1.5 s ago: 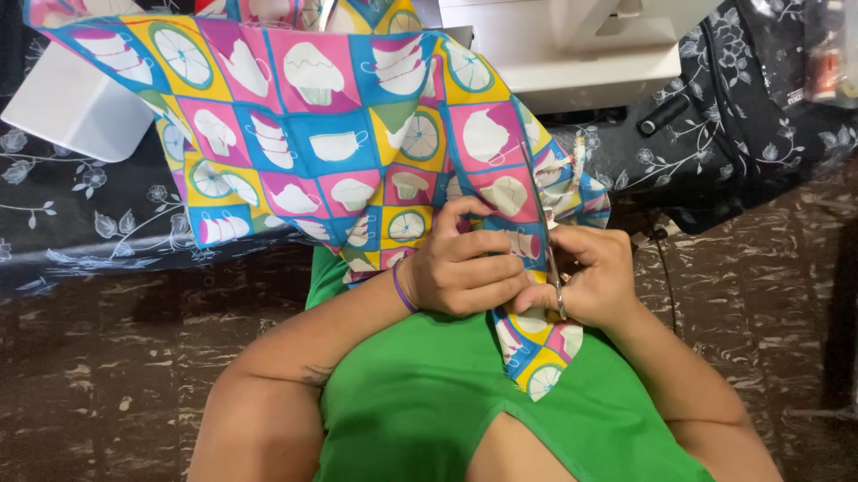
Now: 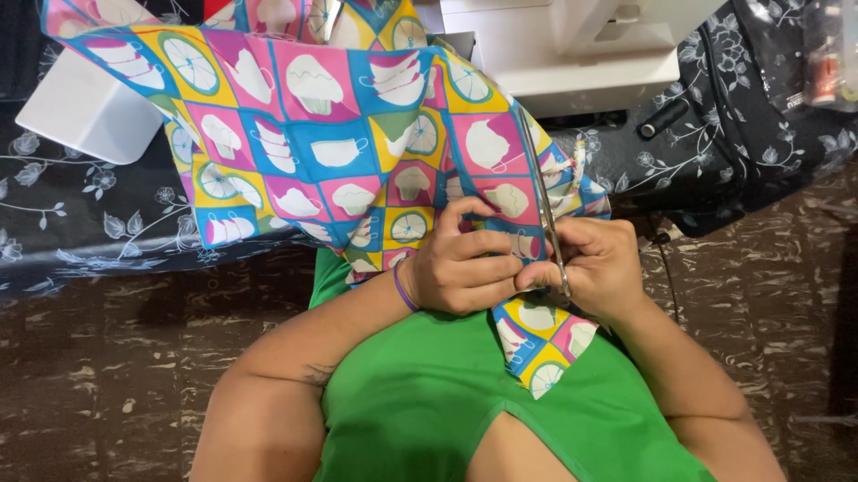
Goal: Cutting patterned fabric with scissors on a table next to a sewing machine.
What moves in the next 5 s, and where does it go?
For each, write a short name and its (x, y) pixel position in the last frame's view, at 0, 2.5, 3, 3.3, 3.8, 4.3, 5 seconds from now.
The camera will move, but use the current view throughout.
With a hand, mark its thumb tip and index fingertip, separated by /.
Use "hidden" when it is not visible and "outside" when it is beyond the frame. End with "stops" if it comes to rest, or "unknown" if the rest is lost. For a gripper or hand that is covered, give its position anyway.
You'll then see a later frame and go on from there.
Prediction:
colorful teacup-patterned fabric: (369, 158) (406, 140) (420, 148) (422, 153) (434, 152) (436, 160) (447, 163)
metal scissors: (544, 208) (611, 172) (527, 199) (535, 212) (525, 234) (505, 212) (509, 203)
left hand: (529, 277)/(512, 284) outside outside outside/(509, 2) outside outside/(411, 2) (427, 34)/(399, 42)
right hand: (515, 279)/(554, 262) (518, 258)/(571, 213) (485, 250)/(514, 242) (499, 284)/(497, 242) (508, 311)/(502, 252) (474, 289)/(519, 250) (463, 271)/(517, 249)

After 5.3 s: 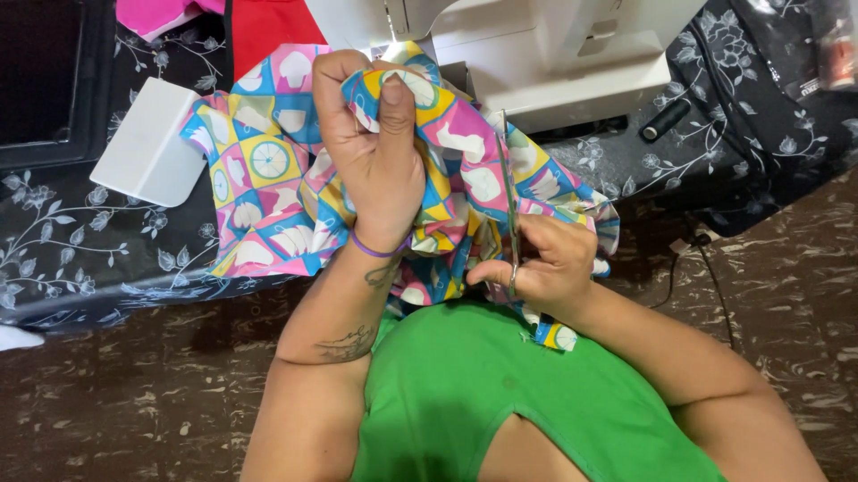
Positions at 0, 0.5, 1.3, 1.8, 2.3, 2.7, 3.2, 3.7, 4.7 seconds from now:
colorful teacup-patterned fabric: (426, 187) (428, 188) (404, 190) (395, 195) (390, 183) (385, 199) (404, 190) (393, 198) (386, 198)
metal scissors: (511, 208) (511, 203) (609, 157) (690, 176) (609, 120) (603, 129) (547, 214) (506, 232) (504, 229)
left hand: (392, 79)/(376, 88) (393, 75)/(375, 80) (392, 171)/(382, 160) (345, 212)/(371, 180) (435, 282)/(402, 213) (331, 180)/(335, 201) (442, 216)/(410, 142) (451, 219)/(406, 158) (433, 223)/(396, 169)
right hand: (470, 278)/(519, 255) (472, 269)/(536, 263) (535, 205)/(568, 203) (547, 265)/(611, 201) (521, 166)/(571, 159) (534, 231)/(575, 208) (518, 309)/(520, 247) (509, 314)/(518, 231) (511, 307)/(525, 241)

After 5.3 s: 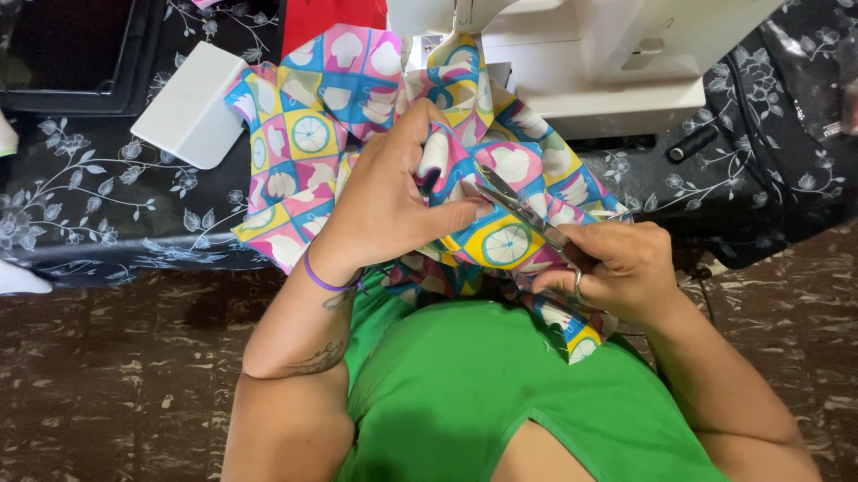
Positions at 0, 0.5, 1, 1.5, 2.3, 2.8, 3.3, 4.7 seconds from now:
colorful teacup-patterned fabric: (436, 174) (438, 172) (420, 159) (415, 161) (415, 163) (424, 164) (442, 183) (460, 183)
metal scissors: (538, 225) (545, 228) (542, 221) (540, 218) (542, 214) (599, 199) (743, 141) (811, 177)
left hand: (489, 205)/(452, 136) (492, 202)/(450, 144) (505, 219)/(472, 170) (520, 227)/(505, 175) (521, 229)/(508, 164) (519, 228)/(485, 187) (390, 209)/(405, 185) (363, 127)/(385, 129)
right hand: (531, 289)/(554, 238) (529, 301)/(561, 244) (521, 300)/(550, 236) (514, 293)/(547, 236) (521, 277)/(555, 235) (543, 291)/(573, 229) (626, 224)/(676, 208) (731, 213)/(765, 196)

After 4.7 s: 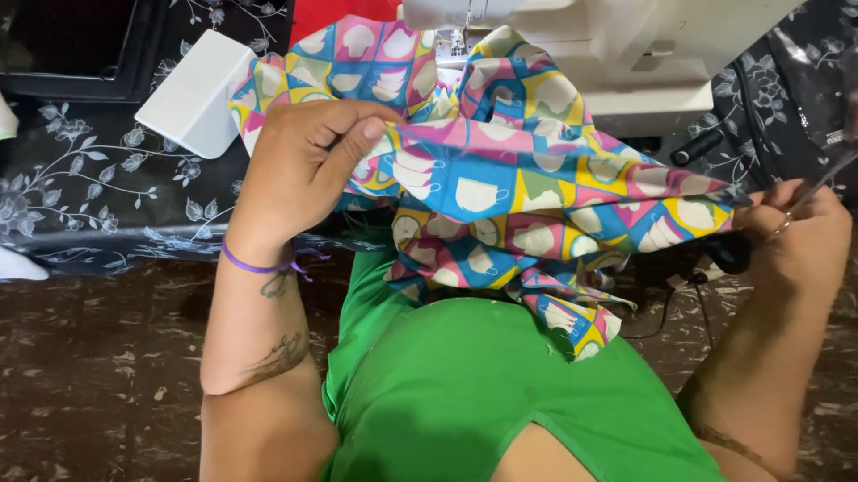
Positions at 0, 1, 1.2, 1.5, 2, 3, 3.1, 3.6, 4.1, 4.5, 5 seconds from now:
colorful teacup-patterned fabric: (469, 181) (488, 172) (474, 170) (466, 171) (459, 171) stops
metal scissors: (818, 185) (626, 144) (601, 153) (573, 161) (577, 173) (586, 162) (587, 163) (540, 149) (503, 153) (513, 149) (515, 149)
left hand: (379, 121)/(400, 124) (422, 161)/(398, 146) (429, 162)/(406, 137) (428, 156)/(391, 150) (428, 157)/(389, 150) (426, 158)/(384, 156) (425, 158)/(382, 157) (429, 164)/(398, 154) (435, 169)/(420, 148) (438, 169)/(399, 162) (443, 170)/(404, 155)
right hand: (736, 218)/(770, 203) (653, 222)/(636, 128) (635, 231)/(618, 134) (615, 236)/(603, 139) (613, 248)/(597, 158) (613, 244)/(614, 161) (615, 249)/(605, 155) (580, 228)/(567, 134) (546, 234)/(536, 137) (573, 175)/(552, 137) (549, 200)/(560, 148)

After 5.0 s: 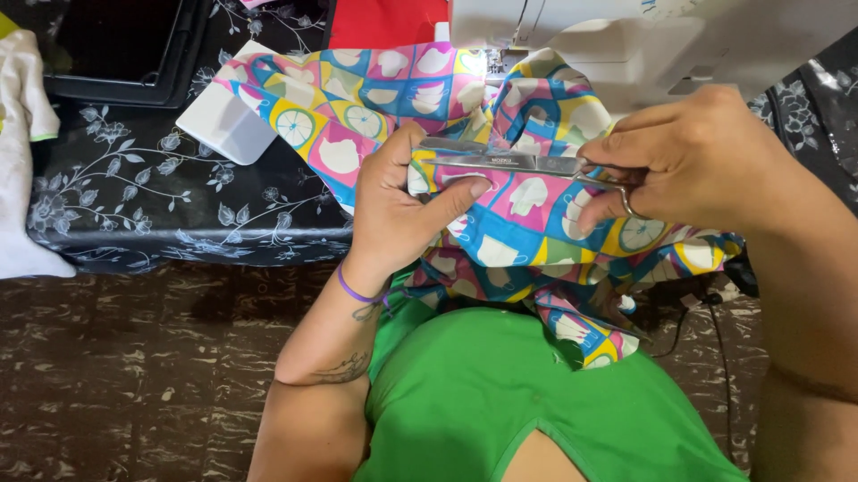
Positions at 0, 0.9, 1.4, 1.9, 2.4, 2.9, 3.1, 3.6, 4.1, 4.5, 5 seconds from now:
colorful teacup-patterned fabric: (493, 187) (491, 188) (516, 187) (535, 202) (560, 197) (560, 199) (579, 199) (593, 208) (596, 210) (593, 206) (592, 201)
metal scissors: (550, 165) (713, 123) (802, 193) (854, 234) (705, 264) (732, 228) (694, 202) (649, 143) (710, 176) (633, 244) (579, 274)
left hand: (482, 183)/(445, 167) (409, 189)/(403, 183) (291, 159)/(310, 135) (311, 117)/(339, 80) (593, 281)/(580, 290) (562, 292)/(552, 292) (575, 302)/(573, 299) (598, 303)/(579, 293) (551, 247)/(561, 243) (546, 220)/(548, 200) (554, 212)/(547, 193)
right hand: (582, 216)/(596, 165) (647, 219)/(660, 194) (787, 231)/(799, 243) (794, 241)/(804, 241) (662, 311)/(681, 241) (680, 298)/(710, 259) (631, 291)/(651, 244) (549, 218)/(603, 195) (571, 245)/(632, 229) (567, 329)/(588, 278) (561, 372)/(557, 299)

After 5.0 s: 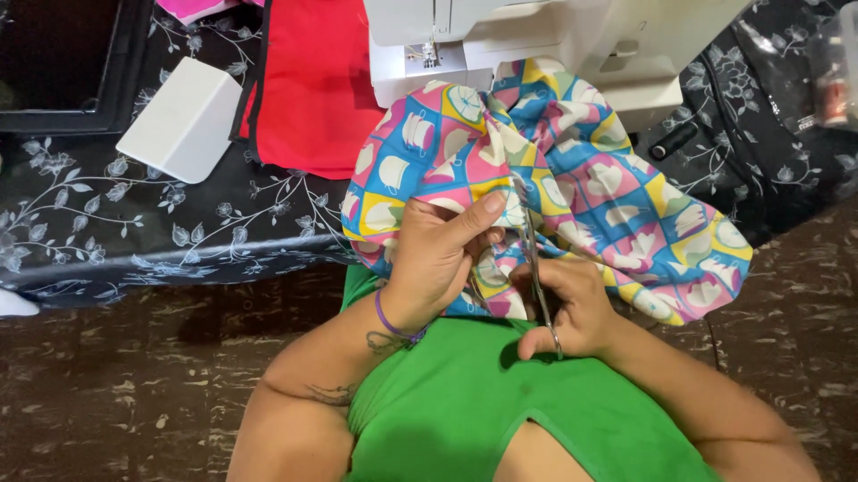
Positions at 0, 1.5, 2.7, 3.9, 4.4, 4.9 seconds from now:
metal scissors: (534, 261) (529, 250) (534, 255) (525, 239) (525, 235) (528, 232)
left hand: (501, 202)/(492, 184) (508, 194)/(500, 197) (509, 206)/(502, 206) (513, 236)/(503, 207) stops
right hand: (523, 360)/(516, 288) (498, 327)/(520, 297) (528, 351)/(524, 307) (506, 314)/(510, 294) (495, 303)/(512, 296) (496, 295)/(513, 294)

